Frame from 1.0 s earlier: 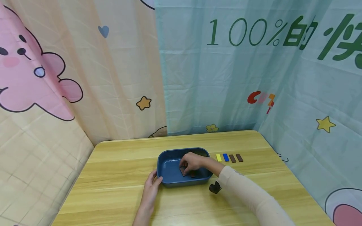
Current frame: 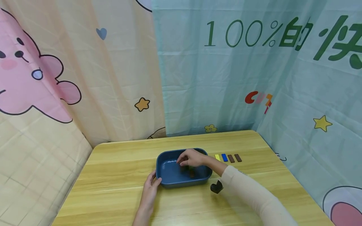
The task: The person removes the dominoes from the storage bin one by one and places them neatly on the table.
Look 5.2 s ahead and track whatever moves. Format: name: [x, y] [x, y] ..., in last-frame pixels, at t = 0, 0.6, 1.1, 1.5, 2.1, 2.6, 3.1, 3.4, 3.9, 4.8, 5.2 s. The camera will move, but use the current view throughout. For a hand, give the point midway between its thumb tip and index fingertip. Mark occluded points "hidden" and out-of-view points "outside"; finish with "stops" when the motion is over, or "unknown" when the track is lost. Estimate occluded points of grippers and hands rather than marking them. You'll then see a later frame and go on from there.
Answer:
brown domino: [182, 163] [188, 156] [198, 154] [207, 154] [216, 159] [222, 170] stops
right hand: [177, 165] [186, 157] [195, 155] [203, 151] [212, 157] [218, 167] [218, 168] [218, 169] [217, 165] [201, 156] [194, 158]

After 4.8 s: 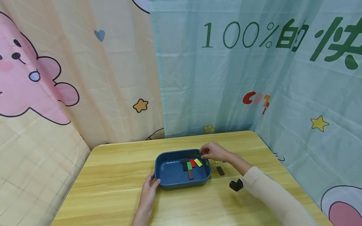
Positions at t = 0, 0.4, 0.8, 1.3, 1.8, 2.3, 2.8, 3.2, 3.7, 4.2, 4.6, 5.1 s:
black domino: [184, 161] [184, 161] [184, 161] [184, 161] [183, 161] [182, 162] [182, 162] [182, 161] [187, 156] [196, 153] [206, 156] [218, 158]
right hand: [200, 157] [192, 159] [186, 160] [182, 162] [180, 164] [179, 165] [178, 166] [179, 165] [183, 159] [195, 155] [203, 155] [217, 157]

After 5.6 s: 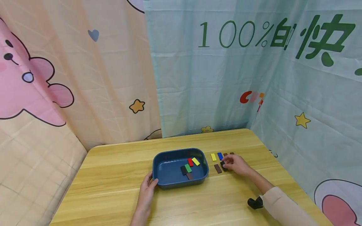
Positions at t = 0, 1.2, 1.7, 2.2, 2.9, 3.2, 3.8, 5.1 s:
black domino: [183, 170] [183, 170] [183, 170] [183, 171] [182, 169] [181, 165] [189, 160] [229, 164]
right hand: [222, 164] [215, 158] [192, 159] [181, 168] [178, 169] [178, 166] [186, 158] [227, 162]

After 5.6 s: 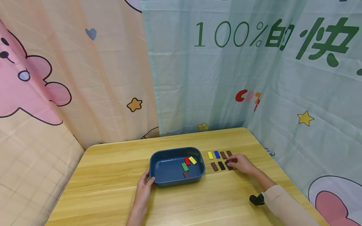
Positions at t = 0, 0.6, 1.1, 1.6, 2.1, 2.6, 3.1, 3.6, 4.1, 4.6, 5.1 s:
brown domino: [186, 175] [186, 175] [186, 175] [186, 175] [186, 175] [186, 175] [186, 174] [185, 173] [180, 171] [182, 160] [188, 155]
right hand: [227, 164] [226, 162] [220, 156] [206, 153] [190, 156] [183, 166] [182, 177] [182, 176] [180, 171] [182, 163] [189, 159]

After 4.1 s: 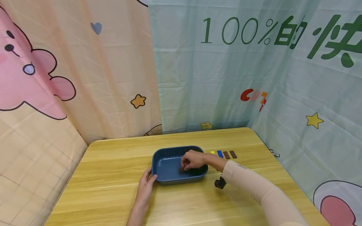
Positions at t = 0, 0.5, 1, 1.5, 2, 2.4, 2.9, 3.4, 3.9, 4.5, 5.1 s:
brown domino: [182, 169] [185, 159] [191, 154] [197, 151] [207, 152] [216, 152] [224, 154] [235, 160] [238, 164] stops
right hand: [182, 170] [185, 162] [192, 158] [198, 155] [207, 155] [216, 155] [224, 157] [235, 162] [239, 168] [241, 168] [231, 158]

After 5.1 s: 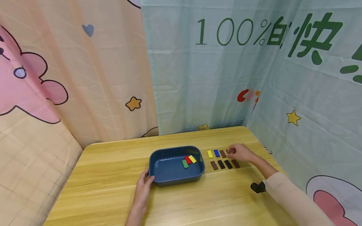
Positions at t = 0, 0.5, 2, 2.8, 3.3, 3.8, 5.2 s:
green domino: [185, 164] [185, 164] [184, 165] [182, 161] [188, 156] [199, 155] [218, 179]
right hand: [227, 156] [208, 153] [181, 166] [178, 165] [184, 159] [196, 155] [214, 178]

